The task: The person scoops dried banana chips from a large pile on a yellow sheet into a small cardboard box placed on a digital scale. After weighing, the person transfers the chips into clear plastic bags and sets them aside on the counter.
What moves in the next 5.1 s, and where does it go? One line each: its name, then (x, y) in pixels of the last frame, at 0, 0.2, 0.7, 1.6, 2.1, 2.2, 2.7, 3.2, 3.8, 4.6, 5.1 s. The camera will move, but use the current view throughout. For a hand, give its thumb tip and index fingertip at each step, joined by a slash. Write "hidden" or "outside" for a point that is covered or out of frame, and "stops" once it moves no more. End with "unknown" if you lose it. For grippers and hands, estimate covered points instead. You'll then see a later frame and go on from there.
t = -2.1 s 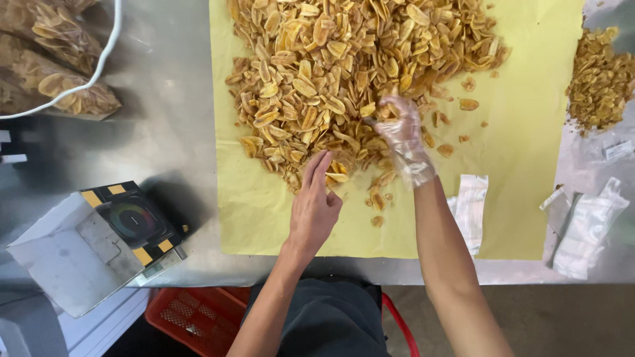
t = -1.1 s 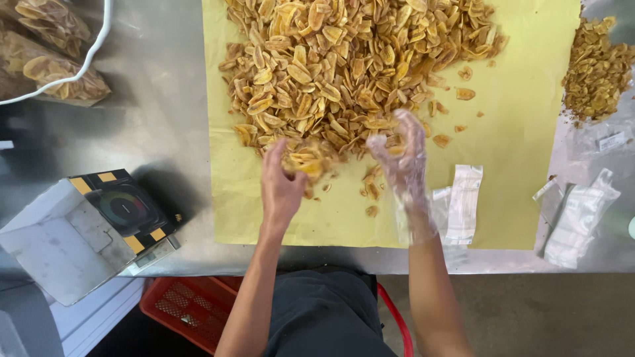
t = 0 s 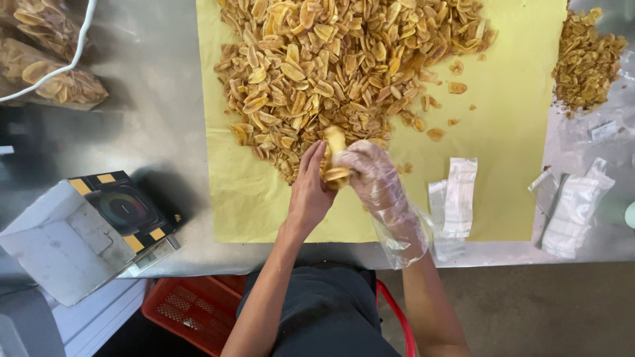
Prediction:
clear plastic bag of banana chips: (334, 169) (332, 166) (335, 163) (319, 226) (290, 242) (285, 247) (267, 237) (263, 227) (257, 209) (182, 205) (205, 214)
left hand: (328, 185)/(321, 143) (327, 184)/(320, 141) (329, 186)/(317, 146) (287, 262)/(298, 235) (266, 264)/(277, 238) (264, 259)/(277, 235) (247, 254)/(254, 225) (253, 244)/(253, 211) (246, 229)/(239, 194) (176, 223)/(158, 197) (192, 232)/(171, 209)
right hand: (353, 166)/(350, 160) (348, 169)/(337, 156) (341, 170)/(354, 158) (356, 249)/(359, 248) (315, 269)/(313, 256) (303, 260)/(302, 249) (356, 176)/(362, 163) (339, 155)/(348, 153) (243, 237)/(240, 224) (339, 261)/(348, 249) (429, 221)/(465, 216)

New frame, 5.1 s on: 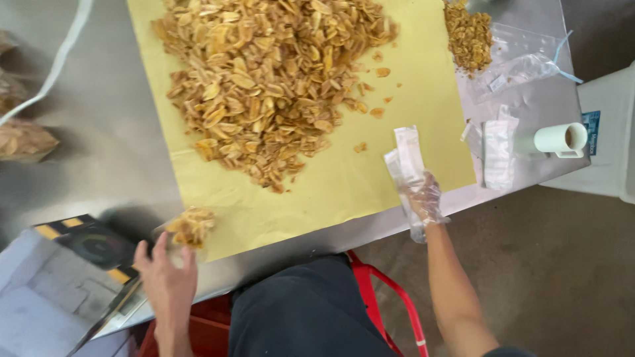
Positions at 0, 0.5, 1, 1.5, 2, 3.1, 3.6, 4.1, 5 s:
clear plastic bag for banana chips: hidden (404, 147) (399, 175) (392, 176) (395, 177) (391, 179) (408, 171) (398, 161) (370, 135)
left hand: (189, 249)/(163, 234) (347, 199)/(330, 181) (373, 181)/(365, 168) (387, 178)/(376, 179) (380, 177)/(383, 176) (374, 170)/(368, 171) (405, 176)/(405, 170) (391, 175)/(392, 163) (397, 178)/(402, 174)
right hand: (397, 183)/(423, 168) (416, 166)/(397, 172) (414, 181)/(398, 182) (413, 173)/(400, 168) (396, 177)/(393, 174) (398, 182)/(399, 179) (416, 173)/(415, 169) (409, 181)/(411, 176) (374, 182)/(369, 167)

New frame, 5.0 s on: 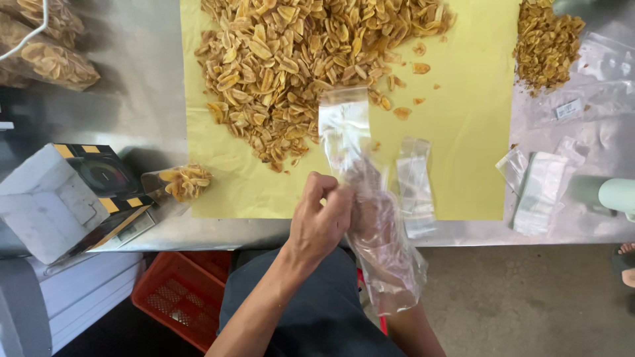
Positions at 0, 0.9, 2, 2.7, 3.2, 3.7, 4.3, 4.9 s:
clear plastic bag for banana chips: (346, 139) (367, 176) (235, 211) (271, 155) (295, 119) (298, 128) (293, 116) (302, 118)
left hand: (350, 193)/(349, 190) (348, 202)/(344, 194) (217, 220)/(223, 201) (253, 177)/(256, 144) (281, 138)/(275, 99) (292, 137)/(286, 99) (281, 140)/(277, 102) (287, 139)/(281, 98)
right hand: (344, 190)/(349, 172) (353, 165)/(370, 140) (305, 142)/(303, 120) (309, 143)/(312, 124) (330, 90)/(348, 69) (288, 126)/(288, 107) (328, 70)/(356, 55) (345, 96)/(357, 88)

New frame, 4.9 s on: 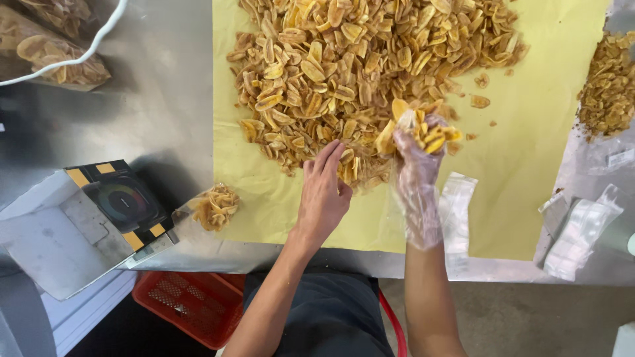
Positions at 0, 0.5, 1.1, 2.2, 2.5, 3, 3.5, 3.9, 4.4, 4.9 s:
clear plastic bag for banana chips: (361, 169) (354, 173) (345, 185) (324, 230) (308, 236) (273, 256) (318, 222) (318, 215) (314, 218) (246, 231)
left hand: (339, 188)/(339, 144) (337, 190)/(339, 146) (327, 213)/(333, 171) (305, 273)/(314, 240) (296, 263)/(294, 232) (264, 283)/(254, 250) (309, 246)/(300, 210) (313, 238)/(300, 204) (308, 242)/(294, 208) (248, 261)/(217, 225)
right hand: (401, 137)/(412, 127) (346, 182)/(363, 168) (370, 199)/(375, 195) (341, 252)/(353, 244) (355, 224)/(356, 217) (325, 193)/(336, 171) (357, 196)/(362, 184) (335, 243)/(335, 232) (332, 236)/(329, 232) (393, 193)/(408, 172)

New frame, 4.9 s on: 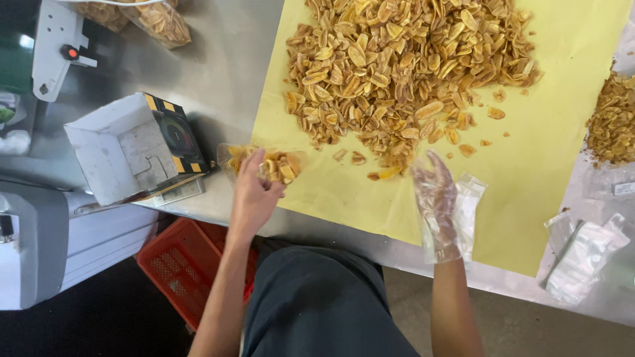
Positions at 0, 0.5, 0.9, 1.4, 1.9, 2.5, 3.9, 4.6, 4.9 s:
clear plastic bag of banana chips: (236, 160) (236, 160) (255, 168) (275, 174) stops
clear plastic bag for banana chips: (281, 168) (287, 186) (293, 189) stops
clear plastic bag for banana chips: hidden hidden hidden (468, 207) (453, 209) (450, 212) (451, 222) (426, 227) (440, 228)
thin stack of empty plastic bags: (466, 213) (463, 222) (467, 216) (475, 229) (523, 231) stops
left hand: (278, 185)/(261, 150) (274, 195)/(271, 166) (263, 186)/(248, 164) (358, 188)/(347, 160) (441, 216)/(431, 210) (434, 224)/(426, 218) (433, 224)/(431, 222) (433, 189)/(424, 189) (441, 205)/(424, 197)
right hand: (413, 170)/(429, 154) (459, 212)/(484, 205) (433, 222)/(475, 223) (479, 222)/(484, 223) (452, 238)/(451, 229) (484, 224)/(480, 210) (449, 231)/(452, 228) (426, 234)/(426, 237) (432, 239)/(453, 216)

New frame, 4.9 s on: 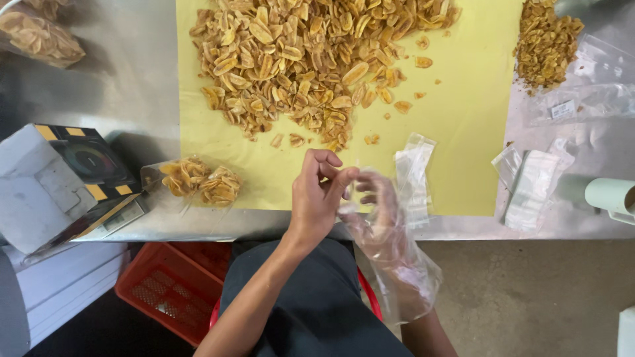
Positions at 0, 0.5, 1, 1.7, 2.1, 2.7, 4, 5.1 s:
clear plastic bag for banana chips: (352, 193) (354, 184) (351, 176) (293, 165) (359, 145) (278, 174) (278, 108) (280, 113)
left hand: (350, 170)/(333, 165) (348, 186)/(334, 167) (320, 177)/(331, 162) (337, 211)/(367, 174) (355, 220)/(375, 201) (255, 165)/(258, 158) (264, 131)/(260, 96) (276, 125)/(268, 75)
right hand: (343, 206)/(362, 177) (362, 205)/(366, 195) (374, 189)/(365, 178) (346, 195)/(338, 177) (353, 159)/(364, 126) (411, 183)/(382, 194) (316, 105)/(323, 82) (265, 116)/(267, 77)

